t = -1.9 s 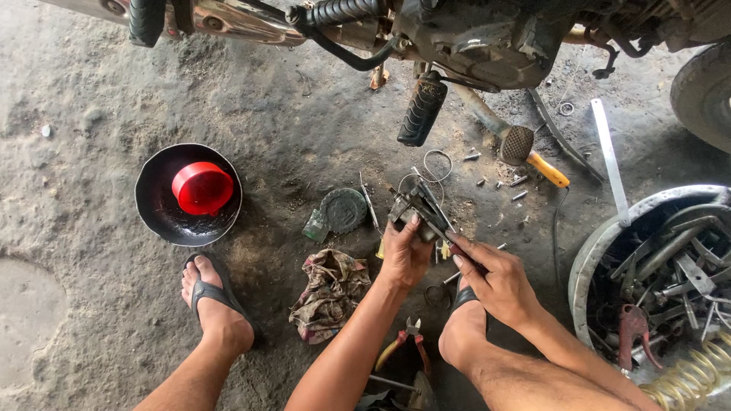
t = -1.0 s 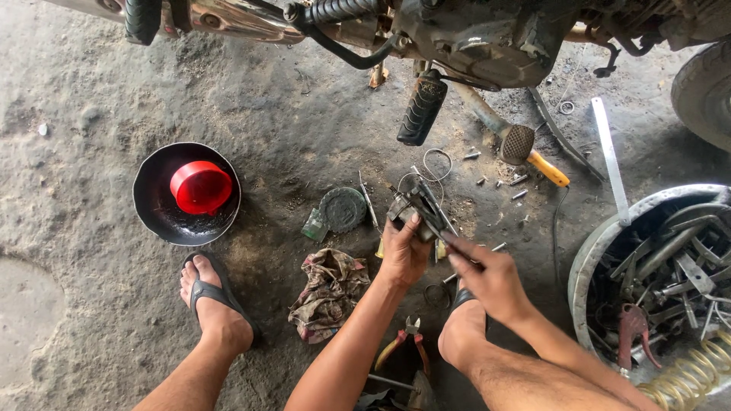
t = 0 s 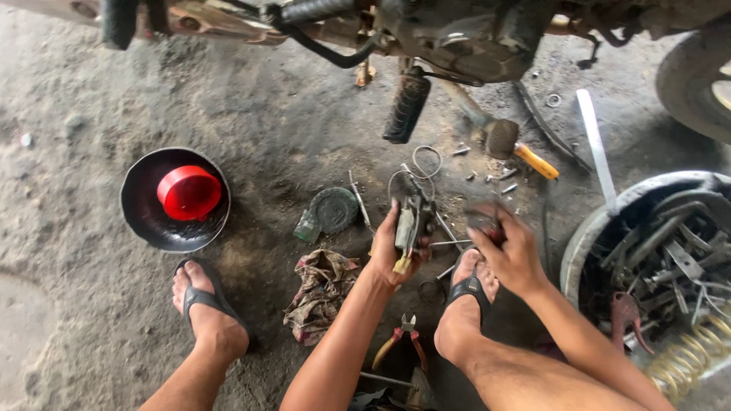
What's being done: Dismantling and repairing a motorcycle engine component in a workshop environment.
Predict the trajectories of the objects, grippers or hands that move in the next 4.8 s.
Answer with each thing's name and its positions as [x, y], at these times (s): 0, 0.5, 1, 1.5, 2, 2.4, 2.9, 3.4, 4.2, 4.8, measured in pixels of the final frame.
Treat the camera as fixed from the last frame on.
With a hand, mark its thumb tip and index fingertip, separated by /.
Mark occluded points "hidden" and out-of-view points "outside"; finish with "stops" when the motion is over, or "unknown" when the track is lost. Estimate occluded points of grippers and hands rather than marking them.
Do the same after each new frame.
metal starter motor with wire connector: [410, 224] [442, 239] [448, 240] [452, 239] [462, 239] [466, 242] [462, 237] [466, 237] [478, 237] [470, 247]
red-handled screwdriver: [485, 224] [472, 217] [486, 208] [490, 208] [518, 217] [529, 228] [528, 227] [519, 214] [500, 227] [478, 238]
left hand: [391, 197]/[424, 214] [432, 207]/[459, 238] [437, 213]/[468, 239] [433, 217]/[466, 233] [445, 222]/[459, 192] [452, 226]/[460, 193] [447, 230]/[458, 189] [444, 219]/[457, 197] [450, 231]/[453, 204] [448, 239]/[457, 222]
right hand: [468, 230]/[476, 213] [465, 243]/[458, 214] [479, 232]/[458, 201] [476, 231]/[461, 202] [488, 238]/[479, 209] [496, 243]/[491, 218] [510, 239]/[493, 219] [476, 229]/[484, 208] [496, 219]/[485, 218] [490, 224]/[464, 248]

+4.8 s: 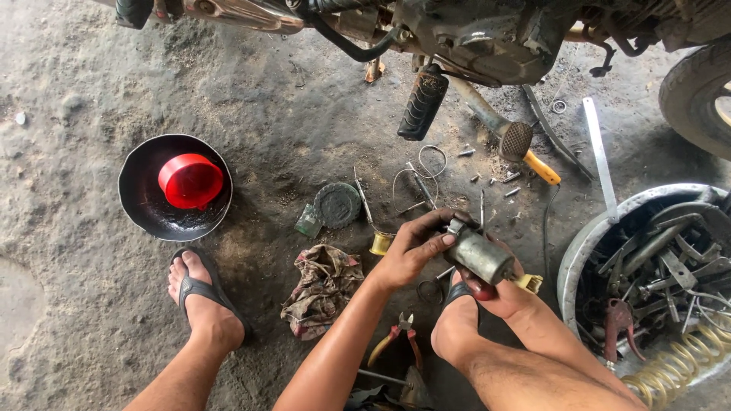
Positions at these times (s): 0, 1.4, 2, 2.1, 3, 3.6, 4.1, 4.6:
metal starter motor with wire connector: [476, 251] [417, 230] [417, 229] [417, 231] [416, 230] [406, 226] stops
red-handled screwdriver: [482, 242] [510, 239] [445, 249] [444, 251] [448, 251] [441, 256] [445, 261] [446, 267]
left hand: [458, 243]/[468, 226] [417, 223]/[414, 197] [404, 224]/[409, 200] [395, 219]/[411, 203] [404, 226]/[403, 202] [408, 212]/[401, 201] [421, 222]/[406, 203] [423, 229]/[409, 206]
right hand: [495, 229]/[468, 252] [504, 242]/[499, 242] [462, 276]/[450, 244] [461, 279]/[447, 246] [461, 277]/[456, 247] [447, 271]/[452, 252] [451, 273]/[450, 283] [440, 287]/[446, 294]

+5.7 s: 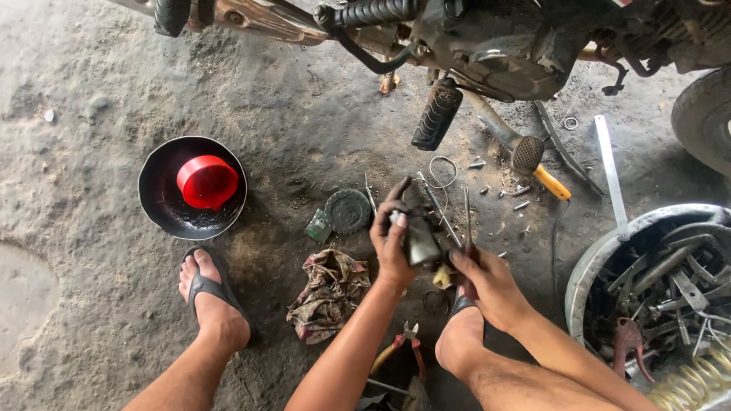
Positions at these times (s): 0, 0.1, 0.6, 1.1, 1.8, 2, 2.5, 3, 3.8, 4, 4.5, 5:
metal starter motor with wire connector: [418, 232] [425, 237] [435, 225] [415, 210] [413, 210] [413, 210] [411, 213] [410, 212] [410, 221] [416, 222] [422, 225] [415, 220]
red-handled screwdriver: [469, 237] [463, 234] [461, 230] [461, 243] [457, 239] [457, 240] [457, 242] [458, 242] [451, 250] [451, 255] [454, 263] [440, 263]
left hand: [405, 216]/[412, 212] [414, 222]/[423, 206] [442, 220]/[410, 195] [433, 226]/[399, 187] [430, 218]/[394, 192] [432, 217]/[402, 191] [428, 217]/[403, 197] [429, 218]/[402, 199] [424, 218]/[390, 199] [436, 221]/[408, 206] [439, 228]/[401, 202] [426, 220]/[411, 193]
right hand: [449, 252]/[453, 272] [443, 244]/[446, 258] [444, 260]/[464, 251] [464, 270]/[469, 259] [456, 266]/[463, 253] [458, 264]/[466, 247] [460, 261]/[475, 249] [461, 264]/[451, 260] [448, 270]/[451, 269] [450, 275]/[450, 272] [449, 282]/[453, 294] [438, 282]/[444, 288]

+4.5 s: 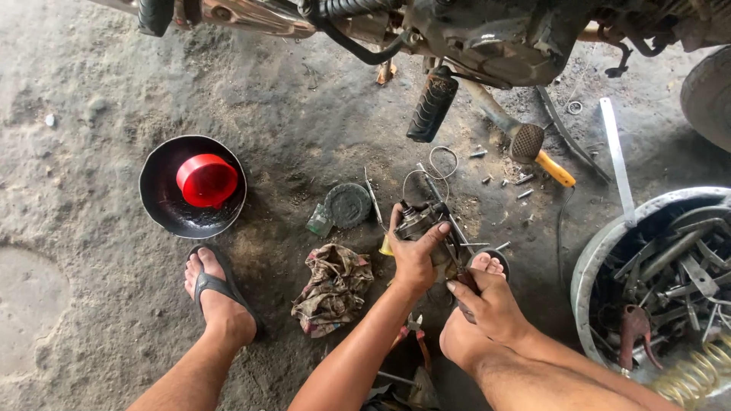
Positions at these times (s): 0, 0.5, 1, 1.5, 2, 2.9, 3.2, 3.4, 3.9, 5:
metal starter motor with wire connector: [425, 229] [417, 225] [406, 219] [414, 224] [414, 226] [416, 231] [420, 230] [428, 238] [436, 239] [436, 241]
red-handled screwdriver: [459, 267] [444, 268] [465, 260] [449, 247] [447, 247] [451, 251] [454, 263] [458, 267] [456, 280] [456, 288]
left hand: [442, 232]/[403, 206] [428, 225]/[412, 197] [372, 202]/[408, 193] [372, 211]/[415, 208] [377, 214]/[415, 212] [381, 214]/[422, 212] [395, 220]/[415, 207] [400, 223]/[420, 209] [413, 233]/[423, 202] [411, 230]/[425, 206]
right hand: [454, 287]/[459, 299] [443, 286]/[449, 293] [457, 267]/[458, 273] [455, 262]/[451, 256] [452, 262]/[449, 255] [450, 271]/[455, 252] [454, 279]/[454, 277] [455, 287]/[453, 277] [452, 296]/[455, 310] [447, 308]/[453, 316]

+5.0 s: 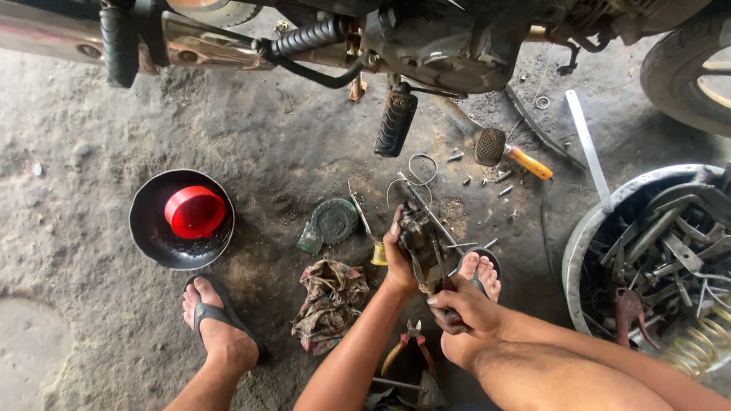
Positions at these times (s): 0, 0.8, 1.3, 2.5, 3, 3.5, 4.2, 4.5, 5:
metal starter motor with wire connector: [419, 237] [429, 243] [444, 240] [454, 240] [445, 260] [443, 260] [459, 266] [493, 272] [530, 289]
red-handled screwdriver: [443, 281] [439, 203] stops
dirty patterned rag: [330, 305] [330, 305] [325, 288] [396, 240] [418, 246] [406, 236] [420, 245] [401, 255] [403, 256]
left hand: [392, 229]/[406, 204] [412, 240]/[398, 216] [314, 315]/[295, 311] [379, 227]/[375, 235] [431, 268]/[415, 258] [409, 241]/[399, 236] [456, 266]/[435, 257] [411, 241]/[410, 234] outside
right hand: [435, 302]/[441, 309] [422, 240]/[430, 207] [420, 262]/[439, 215] [434, 253]/[436, 211] [439, 286]/[428, 252] [433, 283]/[437, 239] [448, 267]/[449, 256] [486, 259]/[490, 259] [547, 287]/[533, 285]

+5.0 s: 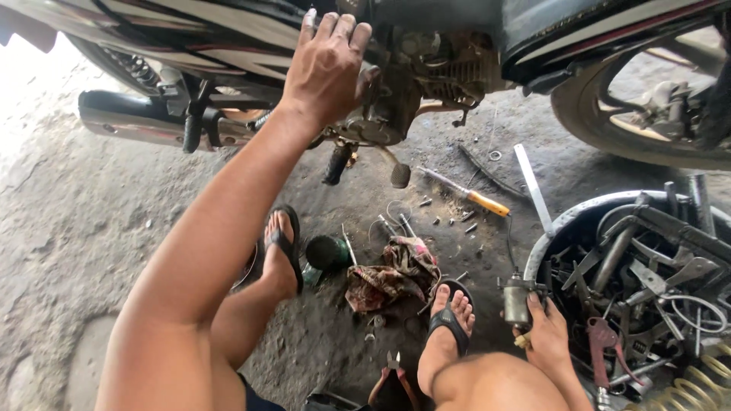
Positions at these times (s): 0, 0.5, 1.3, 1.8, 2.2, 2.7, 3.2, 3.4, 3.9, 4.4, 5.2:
metal starter motor with wire connector: [520, 300] [498, 236] [454, 186] [465, 180] [456, 171] [463, 153] [458, 141] [459, 133] [441, 113] [424, 109] [415, 108]
left hand: [368, 63]/[359, 28] [395, 38]/[361, 50] [390, 74]/[378, 50] [386, 88]/[378, 56] [389, 72]/[379, 44] [389, 62]/[368, 67] [370, 78]/[364, 75] [377, 74]/[367, 71] [391, 81]/[373, 69] [407, 78]/[389, 50] [396, 77]/[381, 58]
right hand: [535, 296]/[525, 297] [507, 230]/[509, 227] [454, 176]/[469, 190] [464, 174]/[461, 185] [458, 164]/[462, 175] [461, 138]/[471, 143] [469, 138]/[477, 142] [465, 124]/[469, 125] [448, 136]/[462, 133] [442, 128]/[460, 108] [409, 127]/[426, 114]

